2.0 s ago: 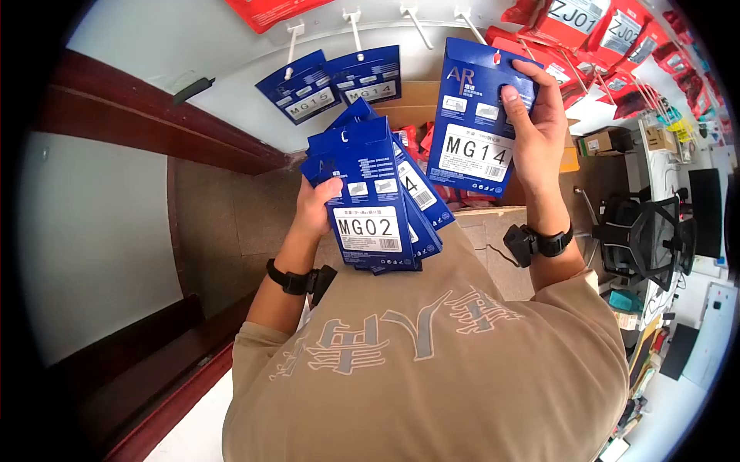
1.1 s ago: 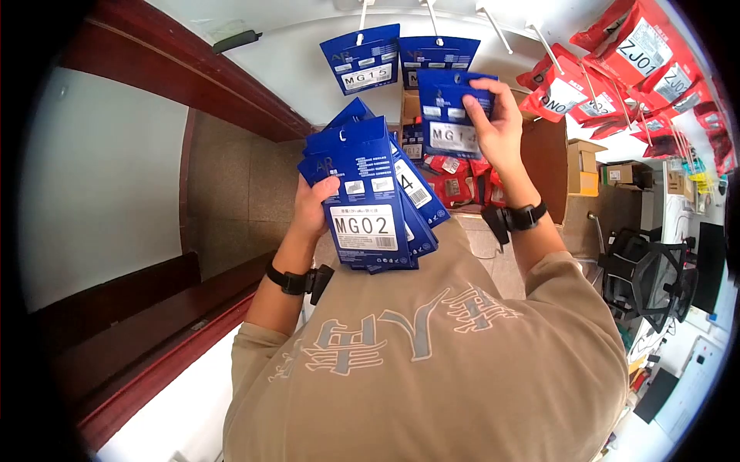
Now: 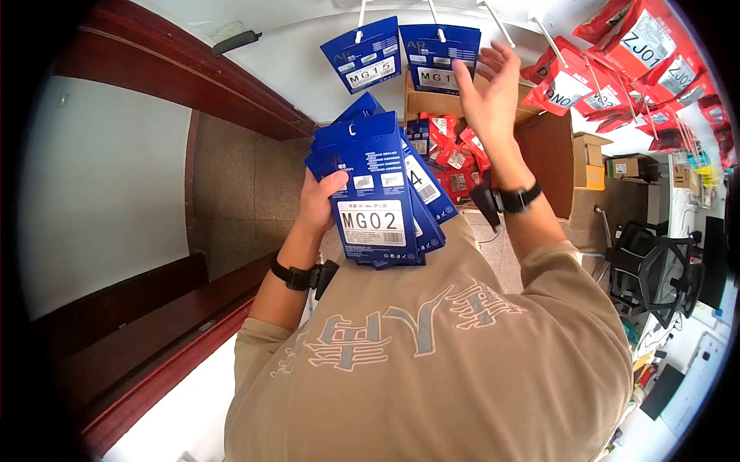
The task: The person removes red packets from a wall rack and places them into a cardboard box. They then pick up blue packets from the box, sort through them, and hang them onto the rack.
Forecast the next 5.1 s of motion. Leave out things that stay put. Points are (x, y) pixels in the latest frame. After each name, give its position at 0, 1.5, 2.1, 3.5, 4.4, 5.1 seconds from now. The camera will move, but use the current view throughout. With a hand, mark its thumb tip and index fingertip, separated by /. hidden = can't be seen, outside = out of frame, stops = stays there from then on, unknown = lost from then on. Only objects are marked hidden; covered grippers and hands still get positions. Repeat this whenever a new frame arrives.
stack of blue packets: (375, 188) (572, 182) (581, 182) (578, 187) (578, 183) (568, 184)
blue MG14 packet: hidden hidden hidden hidden (572, 172) (559, 161)
left hand: (345, 172)/(351, 143) (536, 156)/(543, 132) (550, 146)/(548, 115) (560, 156)/(551, 122) (553, 154)/(545, 118) (537, 129)/(528, 99)
right hand: (460, 62)/(495, 44) (604, 191)/(594, 171) (618, 195)/(605, 175) (602, 197)/(594, 175) (617, 195)/(599, 175) (592, 198)/(579, 170)

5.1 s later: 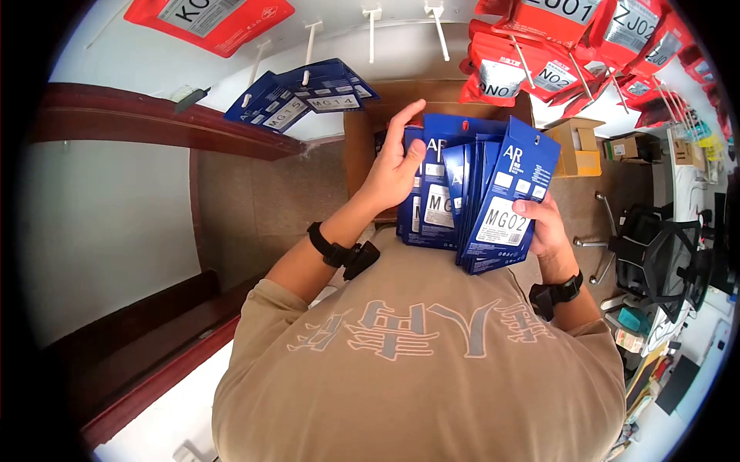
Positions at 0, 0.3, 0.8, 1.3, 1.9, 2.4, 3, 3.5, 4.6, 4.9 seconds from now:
stack of blue packets: (481, 193) (456, 186) (411, 181) (371, 196) (318, 203) (294, 206) (295, 207) (343, 203) (505, 201) (559, 192)
blue MG14 packet: (445, 173) (425, 162) (428, 94) (408, 101) (397, 105) (351, 107) (351, 93) (335, 91) stops
blue MG14 packet: hidden hidden hidden hidden hidden hidden hidden hidden (457, 177) (459, 160)
left hand: (429, 140)/(421, 108) (396, 145)/(403, 143) (367, 177)/(384, 158) (357, 206)/(367, 167) (299, 216)/(310, 180) (279, 217)/(288, 179) (280, 217)/(291, 182) (333, 211)/(342, 188) (445, 168)/(458, 155) (440, 150)/(451, 136)
right hand: (516, 204)/(505, 172) (495, 190)/(489, 161) (406, 191)/(439, 147) (417, 171)/(443, 114) (413, 69)/(409, 63) (336, 82)/(340, 84) (338, 78)/(351, 76) (368, 194)/(379, 161) (534, 213)/(518, 176) (578, 199)/(554, 169)

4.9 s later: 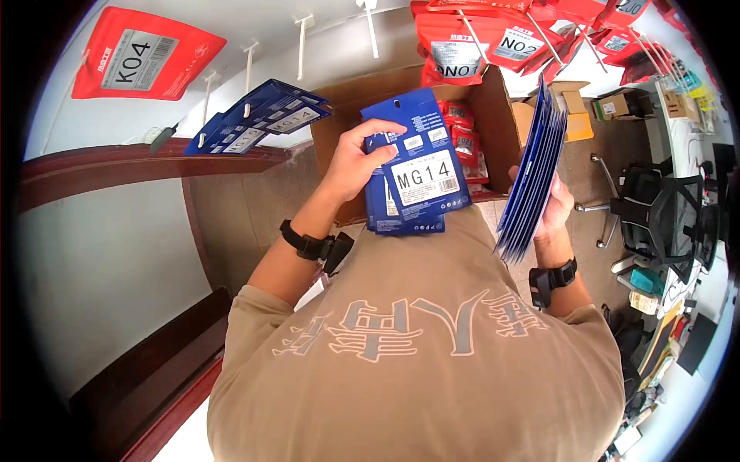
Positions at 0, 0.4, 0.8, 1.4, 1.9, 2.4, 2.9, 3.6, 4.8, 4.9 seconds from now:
stack of blue packets: (532, 173) (479, 168) (409, 175) (325, 220) (271, 243) (254, 250) (256, 245) (289, 233) (447, 177) (466, 181)
blue MG14 packet: (416, 156) (420, 159) (416, 175) (410, 203) (302, 114) (305, 116) (304, 115) (287, 113) stops
left hand: (395, 149)/(404, 132) (408, 156)/(416, 144) (398, 182)/(400, 151) (311, 224)/(321, 181) (256, 249)/(264, 212) (240, 256)/(250, 225) (243, 251)/(251, 216) (273, 238)/(282, 200) (385, 152)/(414, 148) (393, 162)/(417, 150)
right hand: (556, 178)/(527, 146) (499, 175)/(495, 141) (406, 177)/(427, 130) (337, 152)/(336, 142) (257, 93)/(265, 83) (265, 103)/(277, 92) (265, 102)/(282, 93) (263, 108)/(296, 91) (465, 173)/(467, 131) (498, 175)/(489, 135)

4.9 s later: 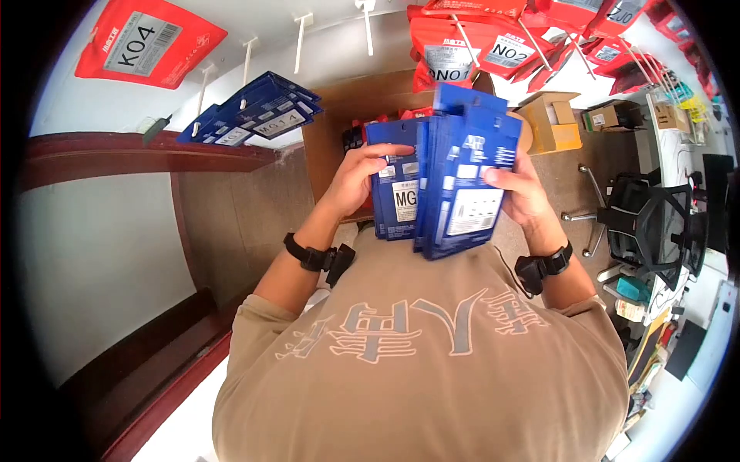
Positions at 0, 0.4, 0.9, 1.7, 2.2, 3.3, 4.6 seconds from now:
stack of blue packets: (453, 179) (462, 181) (447, 178) (443, 180) (490, 201) (391, 184) (275, 231)
blue MG14 packet: hidden hidden hidden hidden (398, 177) (390, 188) (300, 167)
left hand: (382, 159)/(406, 148) (400, 171)/(413, 154) (411, 166)/(383, 101) (400, 150)/(387, 121) (385, 154)/(369, 120) (362, 154)/(379, 152) (250, 213)/(270, 208)
right hand: (485, 173)/(477, 136) (524, 179)/(490, 153) (479, 169)/(472, 153) (481, 170)/(466, 156) (524, 188)/(489, 168) (400, 167)/(399, 149) (304, 124)/(304, 95)

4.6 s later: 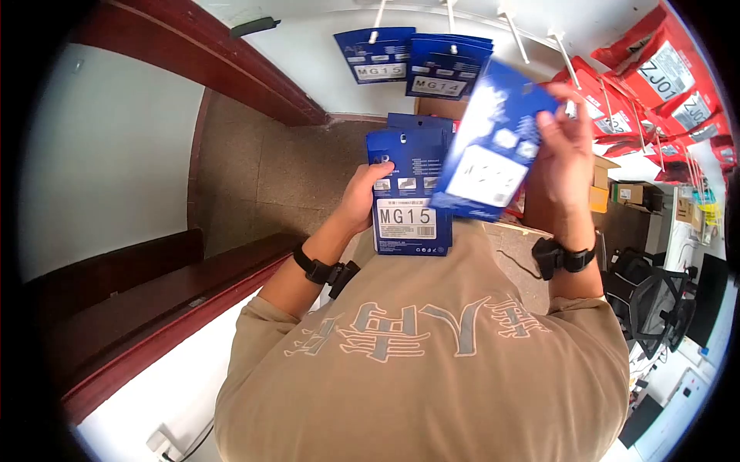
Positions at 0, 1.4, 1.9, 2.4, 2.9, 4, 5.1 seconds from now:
stack of blue packets: (409, 192) (364, 189) (369, 191) (420, 195) (464, 214) (321, 189) (329, 189)
blue MG14 packet: (495, 141) (450, 89) (446, 80) (456, 75) stops
blue MG15 packet: (407, 194) (357, 191) (361, 193) (436, 202) (584, 207) (382, 77) (388, 66)
blue MG11 packet: hidden hidden hidden hidden (460, 216) (323, 191) (328, 192)
left hand: (388, 161)/(411, 165) (340, 163)/(363, 169) (343, 165)/(369, 169) (412, 171)/(423, 175) (456, 188)/(464, 193) (301, 172)/(315, 171) (308, 166)/(323, 167)
right hand: (540, 111)/(550, 90) (479, 68)/(478, 63) (469, 64)/(480, 62) (452, 188)/(472, 166) (592, 194)/(591, 182) (402, 72)/(407, 70) (411, 70)/(425, 81)

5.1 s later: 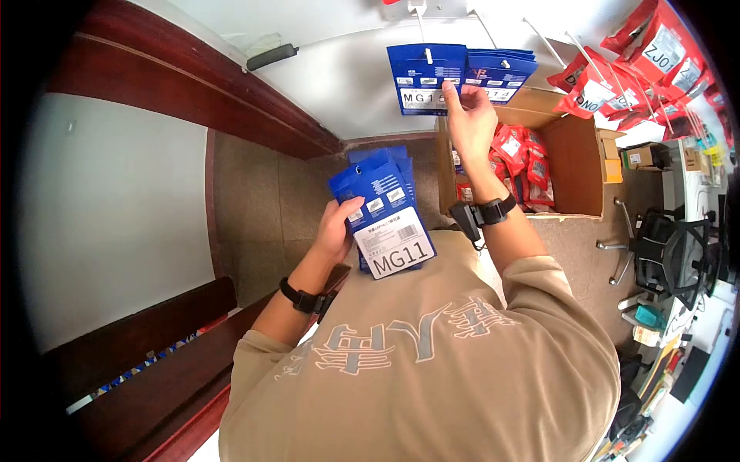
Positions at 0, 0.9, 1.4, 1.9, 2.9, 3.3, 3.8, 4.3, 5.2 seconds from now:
stack of blue packets: (385, 216) (493, 203) (564, 216) (565, 216) (572, 206) (550, 191) (506, 255) (483, 307) (514, 286)
blue MG15 packet: (427, 81) (416, 68) (416, 68) (416, 68) (416, 68) (416, 68) (416, 68) (416, 68) hidden
blue MG11 packet: (385, 219) (593, 193) (581, 212) (645, 190) (573, 208) (551, 195) (503, 262) hidden hidden
left hand: (359, 196)/(373, 195) (481, 183)/(489, 174) (560, 202)/(559, 194) (560, 204)/(561, 198) (571, 203)/(565, 184) (545, 184)/(516, 153) (484, 255)/(485, 232) (467, 306)/(472, 284) (502, 292)/(498, 270)
right hand: (447, 82)/(458, 92) (605, 192)/(605, 177) (588, 215)/(586, 198) (650, 193)/(645, 182) (583, 213)/(581, 179) (564, 198)/(561, 176) (541, 261)/(540, 247) (529, 177)/(530, 169) (509, 182)/(499, 176)

